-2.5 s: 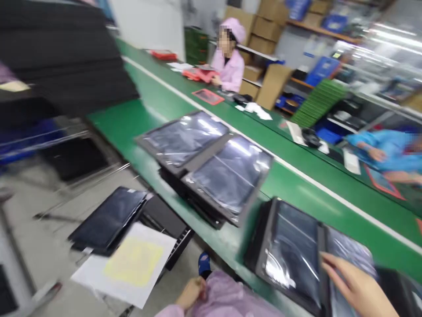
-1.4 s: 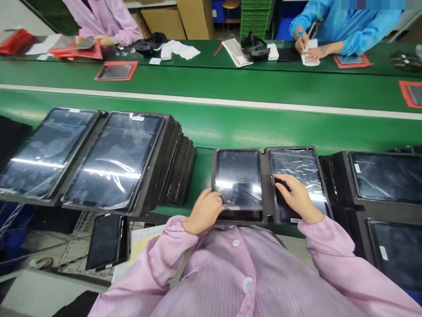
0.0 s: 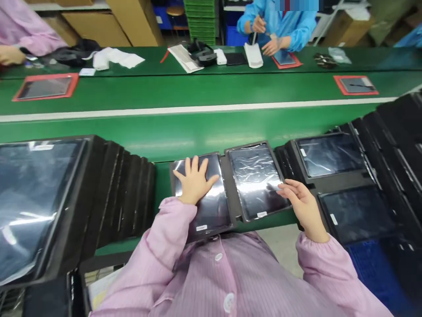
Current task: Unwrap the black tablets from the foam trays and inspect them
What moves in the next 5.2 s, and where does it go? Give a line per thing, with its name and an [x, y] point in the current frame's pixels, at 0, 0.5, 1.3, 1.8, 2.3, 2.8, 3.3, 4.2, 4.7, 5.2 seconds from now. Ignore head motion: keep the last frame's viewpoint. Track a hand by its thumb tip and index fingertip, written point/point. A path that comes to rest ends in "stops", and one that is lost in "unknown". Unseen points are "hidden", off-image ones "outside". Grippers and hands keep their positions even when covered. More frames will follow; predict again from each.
black tablet in clear film: [201, 198] [201, 198] [201, 198] [201, 198] [201, 198] [201, 198] [201, 198] [211, 231] [210, 171] [226, 218]
black tablet in clear film: [257, 180] [257, 180] [257, 180] [257, 180] [257, 180] [257, 180] [257, 181] [201, 200] [206, 198] [222, 213]
clear protective film: [257, 180] [261, 179] [312, 204] [268, 179] [264, 176] [261, 178] [258, 180] [198, 204] hidden hidden
left hand: [217, 180]/[209, 165] [255, 216]/[253, 212] [302, 232]/[304, 237] [241, 172]/[237, 177] [237, 177]/[237, 179] [236, 177]/[239, 174] [262, 229]/[259, 214] [181, 205]/[176, 194] [180, 206]/[173, 202] [202, 240]/[199, 211]
right hand: [283, 187]/[283, 182] [295, 190]/[290, 190] [289, 182]/[286, 176] [281, 170]/[281, 179] [277, 169]/[277, 178] [274, 169]/[276, 178] [271, 178]/[277, 178] [209, 185]/[216, 188] [222, 213]/[230, 190] [241, 213]/[244, 196]

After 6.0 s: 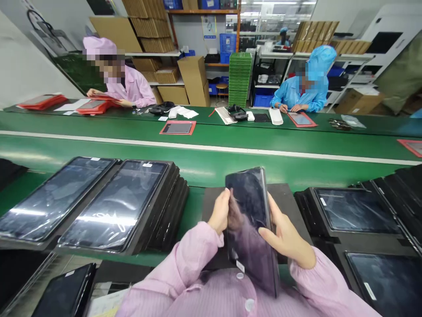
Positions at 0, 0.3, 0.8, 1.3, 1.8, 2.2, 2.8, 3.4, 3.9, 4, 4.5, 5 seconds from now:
black tablet in clear film: [267, 220] [252, 239] [253, 239] [252, 238] [253, 239] [252, 228] [251, 225] [249, 236] [263, 251] [262, 248] [260, 225] [257, 212]
black tablet in clear film: [251, 227] [247, 238] [247, 237] [247, 234] [248, 235] [246, 223] [244, 220] [244, 234] [258, 252] [257, 250] [255, 225] [252, 212]
left hand: [229, 189]/[234, 193] [242, 188]/[240, 179] [245, 188]/[243, 179] [245, 189]/[242, 179] [248, 195]/[244, 179] [247, 199]/[244, 178] [245, 194]/[243, 179] [239, 225]/[234, 202] [247, 200]/[252, 177] [247, 196]/[251, 176] [246, 178]/[250, 166] unknown
right hand: [256, 223]/[257, 194] [244, 216]/[245, 199] [246, 187]/[245, 180] [245, 190]/[244, 180] [246, 196]/[243, 180] [247, 200]/[243, 180] [245, 195]/[243, 181] [251, 217]/[249, 200] [267, 201]/[253, 179] [265, 198]/[251, 177] [261, 180]/[247, 166] [257, 219]/[257, 190]

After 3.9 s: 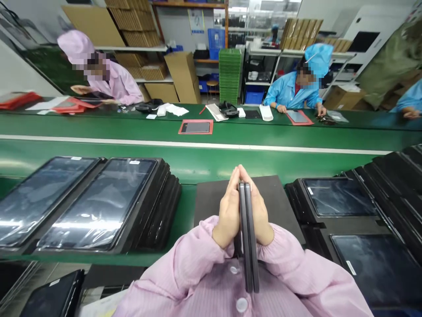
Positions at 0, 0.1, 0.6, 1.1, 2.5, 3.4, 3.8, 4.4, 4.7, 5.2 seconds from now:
black tablet in clear film: [252, 236] [252, 234] [250, 212] [247, 201] [275, 245] [233, 220] [240, 217] [269, 217] [275, 189] [273, 199]
black tablet in clear film: [245, 236] [245, 234] [244, 213] [241, 201] [256, 245] hidden hidden [208, 226] [208, 217] [229, 216]
left hand: [235, 188]/[241, 168] [234, 185]/[240, 167] [234, 169]/[239, 158] unknown
right hand: [254, 189]/[240, 168] [253, 186]/[239, 167] [248, 170]/[235, 157] [246, 208]/[246, 180] [280, 213]/[262, 221] [247, 214]/[257, 228] unknown

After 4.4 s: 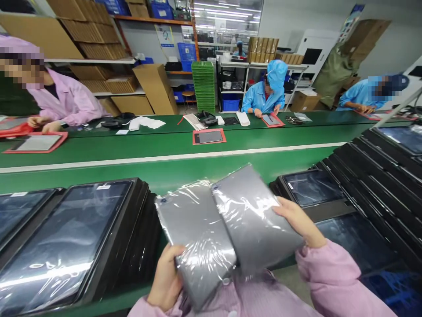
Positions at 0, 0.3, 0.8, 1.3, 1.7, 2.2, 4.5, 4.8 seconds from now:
black tablet in clear film: [256, 218] [260, 189] [358, 243] stops
black tablet in clear film: [196, 242] [196, 231] [219, 224] [231, 220] [215, 213] [233, 235] [325, 189] [325, 189]
left hand: [189, 246]/[184, 241] [185, 250]/[181, 243] [198, 249]/[194, 240] [212, 252]/[212, 237] [209, 246]/[209, 231] [202, 278]/[202, 263] [291, 190]/[287, 178] [221, 234]/[227, 227]
right hand: [268, 207]/[260, 203] [259, 211]/[256, 198] [242, 204]/[256, 215] [229, 281]/[241, 291] [228, 251]/[222, 214] [253, 215]/[252, 197] unknown

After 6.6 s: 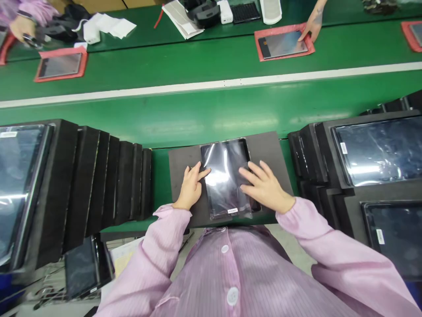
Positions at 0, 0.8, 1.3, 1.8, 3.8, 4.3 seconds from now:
black tablet in clear film: [229, 179] [222, 195] hidden [118, 232] hidden hidden
left hand: [197, 182]/[200, 160] [204, 202]/[217, 196] [156, 244]/[155, 231] [173, 187]/[177, 186] [178, 254]/[215, 235] [163, 251]/[192, 241]
right hand: [243, 185]/[238, 190] [239, 169]/[247, 174] [218, 232]/[219, 218] [199, 201]/[201, 183] unknown

